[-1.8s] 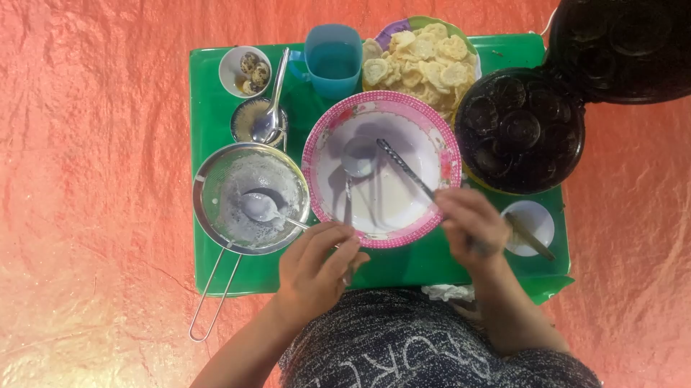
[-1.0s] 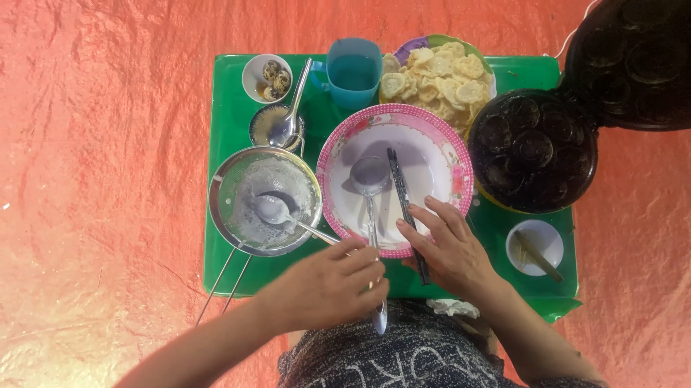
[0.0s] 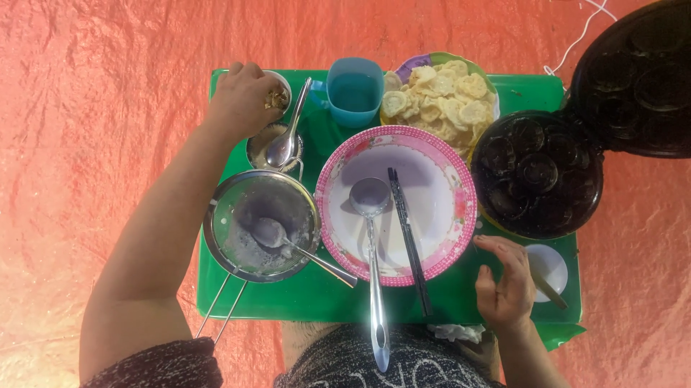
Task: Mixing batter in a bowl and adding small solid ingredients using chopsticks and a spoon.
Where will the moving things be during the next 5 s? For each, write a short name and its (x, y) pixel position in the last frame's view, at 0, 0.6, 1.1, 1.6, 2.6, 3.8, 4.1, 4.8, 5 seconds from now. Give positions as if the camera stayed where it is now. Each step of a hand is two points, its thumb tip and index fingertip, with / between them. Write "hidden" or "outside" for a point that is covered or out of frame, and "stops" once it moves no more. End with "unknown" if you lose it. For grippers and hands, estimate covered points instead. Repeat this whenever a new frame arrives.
speckled quail egg: hidden (272, 101) (346, 121) (393, 144) (391, 146) (382, 150) (379, 142) (400, 154) (401, 156)
left hand: (279, 112)/(278, 90) (272, 113)/(274, 94) (338, 130)/(346, 115) (383, 155)/(396, 138) (384, 153)/(407, 134) (388, 159)/(380, 145) (387, 150)/(375, 145) (407, 143)/(399, 141) (410, 148)/(401, 143)
right hand: (488, 264)/(489, 247) (479, 264)/(480, 244) (483, 263)/(484, 244) (493, 267)/(508, 244) (485, 265)/(495, 242) (462, 253)/(468, 238) (446, 212)/(449, 203) (405, 163)/(408, 158) (405, 165)/(406, 159)

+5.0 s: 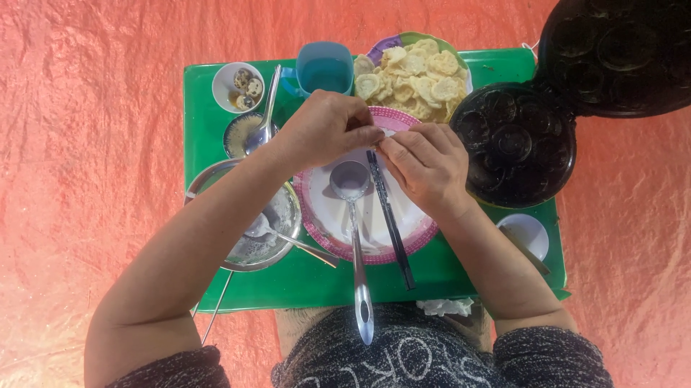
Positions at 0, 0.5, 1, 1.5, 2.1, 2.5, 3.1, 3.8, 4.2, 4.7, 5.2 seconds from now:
speckled quail egg: (374, 139) (371, 141) (372, 139) (375, 140) (378, 136) (375, 135) (358, 134) (356, 140) (357, 149) (359, 144) (357, 142)
left hand: (382, 130)/(373, 127) (378, 128)/(372, 133) (377, 127)/(373, 134) (379, 128)/(376, 133) (378, 137)/(381, 125) (370, 140)/(381, 123) (355, 140)/(365, 130) (357, 138)/(364, 140) (355, 150)/(363, 152) (358, 147)/(367, 145) (355, 142)/(361, 143)
right hand: (376, 147)/(377, 140) (374, 148)/(375, 138) (371, 149)/(374, 136) (371, 145)/(382, 138) (396, 135)/(392, 139) (392, 136)/(392, 137) (403, 142)/(402, 147) (433, 175)/(434, 182) (436, 178)/(436, 184) (432, 178)/(433, 184) (429, 177)/(429, 184)

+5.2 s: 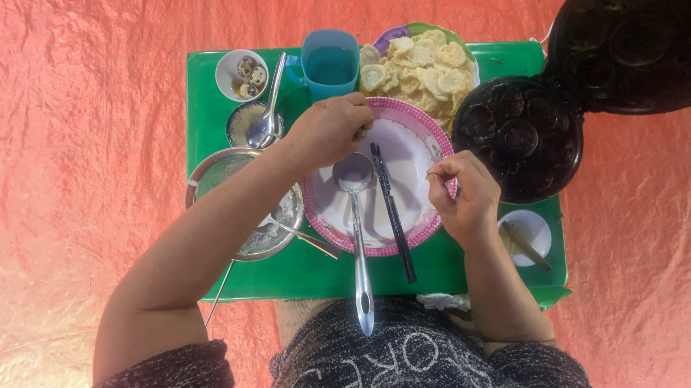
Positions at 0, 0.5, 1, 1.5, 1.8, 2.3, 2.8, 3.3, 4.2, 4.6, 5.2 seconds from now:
black chopstick: (395, 212) (395, 212) (395, 212) hidden hidden hidden hidden (416, 210) (475, 180) (470, 175) (458, 167)
speckled quail egg: (361, 133) (361, 129) (363, 128) hidden hidden hidden hidden (371, 126) (374, 121) stops
left hand: (359, 132)/(365, 134) (361, 131)/(362, 131) (364, 131)/(365, 124) (356, 135)/(357, 144) (356, 137)/(370, 124) (340, 140)/(350, 146) (364, 122)/(377, 118) (371, 128)/(375, 123) (373, 112)/(379, 110) (375, 109)/(378, 111) (378, 116)/(384, 118)
right hand: (433, 169)/(432, 176) (433, 170)/(433, 175) (428, 169)/(428, 173) (358, 88)/(360, 98) (259, 52)/(260, 62) (234, 54)/(231, 44) (380, 143)/(398, 140) (418, 254)/(416, 248) (524, 207)/(503, 198) (522, 201)/(502, 192) (516, 187)/(499, 182)

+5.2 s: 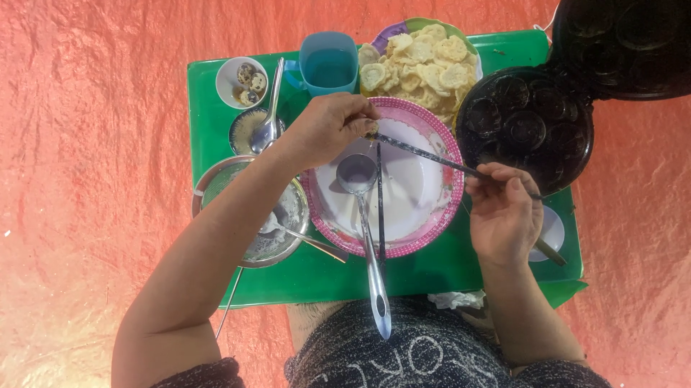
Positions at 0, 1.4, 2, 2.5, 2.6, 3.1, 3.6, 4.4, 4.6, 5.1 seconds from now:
black chopstick: (456, 166) (467, 190) (474, 196) (469, 194) (468, 194) (460, 193) (459, 193) (397, 217) (392, 228) (401, 213)
black chopstick: (381, 216) (381, 216) (381, 216) (381, 216) (381, 216) (381, 216) (381, 216) (381, 216) (381, 217) (399, 215)
left hand: (370, 119)/(377, 120) (370, 131)/(373, 129) (370, 125)/(373, 119) (374, 120)/(378, 120) (376, 119)/(380, 120) (371, 121)/(374, 122) (366, 127)/(371, 109) (358, 137)/(374, 120) (358, 137)/(376, 119) (354, 133)/(369, 118)
right hand: (515, 184)/(498, 180) (506, 207)/(487, 201) (524, 222)/(499, 209) (527, 228)/(497, 213) (517, 226)/(491, 210) (510, 219)/(482, 207) (506, 218)/(480, 206) (406, 252)/(389, 244) (384, 261)/(370, 249) (397, 251)/(402, 247)

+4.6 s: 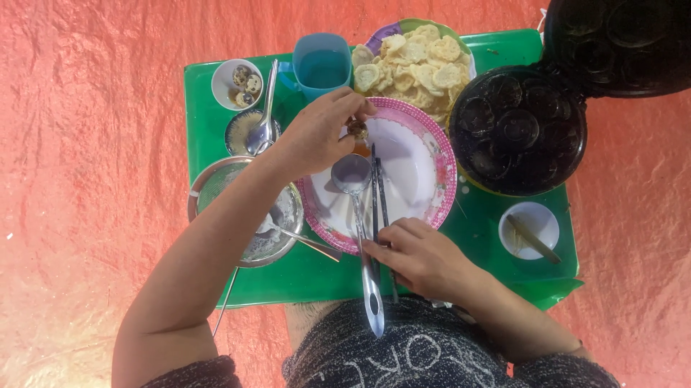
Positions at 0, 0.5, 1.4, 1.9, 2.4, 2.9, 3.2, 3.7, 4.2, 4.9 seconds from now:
metal ladle: (362, 230) (370, 225) (379, 223) stops
black chopstick: (387, 226) (396, 212) (467, 184) (464, 157) (462, 162) (460, 164) (465, 161) (463, 164) (452, 168) (443, 173)
black chopstick: (376, 216) (394, 214) (450, 202) (454, 173) (454, 173) (452, 179) (457, 173) (456, 174) (445, 183) (438, 179)
speckled quail egg: (357, 128) (352, 126) (355, 127) (362, 131) (358, 130) (359, 129) (362, 131) (361, 131) (358, 129) (262, 96)
left hand: (352, 137)/(369, 119) (348, 133)/(362, 118) (351, 137)/(366, 119) (357, 140)/(371, 123) (355, 138)/(369, 119) (355, 138)/(369, 119) (360, 140)/(373, 120) (359, 138)/(374, 119) (358, 136)/(370, 119) (310, 104)/(305, 87)
right hand: (379, 259)/(365, 248) (392, 250)/(397, 245) (476, 196)/(465, 185) (486, 171)/(476, 159) (483, 170)/(476, 162) (481, 175)/(473, 165) (490, 171)/(480, 161) (486, 171)/(477, 165) (465, 175)/(460, 169) (449, 181)/(445, 167)

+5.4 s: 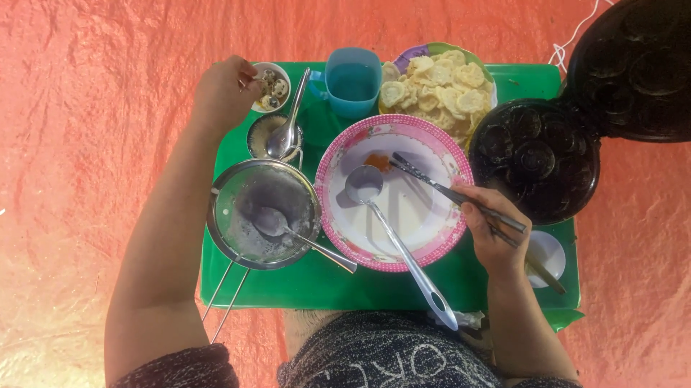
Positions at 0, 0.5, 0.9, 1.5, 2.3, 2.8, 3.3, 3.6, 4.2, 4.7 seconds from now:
metal ladle: (393, 236) (393, 236) (393, 236) (393, 236) (366, 248) (359, 236) (358, 237) (354, 222) (363, 235) (370, 250)
black chopstick: (460, 195) (460, 195) (459, 195) (436, 204) (465, 242) (461, 245) (453, 245) (467, 233) (463, 251) (465, 233)
black chopstick: (453, 200) (455, 199) (454, 201) (434, 207) (462, 245) (458, 249) (451, 248) (465, 237) (460, 254) (462, 236)
left hand: (257, 84)/(253, 76) (262, 85)/(259, 81) (249, 71)/(255, 63) (428, 306)/(446, 285) (381, 263)/(381, 237) (378, 257)/(376, 241) (375, 254)/(377, 239) (377, 245)/(378, 232) (379, 250)/(377, 238) (385, 269)/(383, 258)
right hand: (466, 204)/(463, 191) (467, 204)/(465, 192) (466, 205)/(462, 193) (439, 214)/(433, 204) (454, 247)/(448, 237) (457, 259)/(449, 251) (449, 256)/(439, 251) (462, 244)/(451, 237) (457, 260)/(447, 256) (462, 244)/(451, 236)

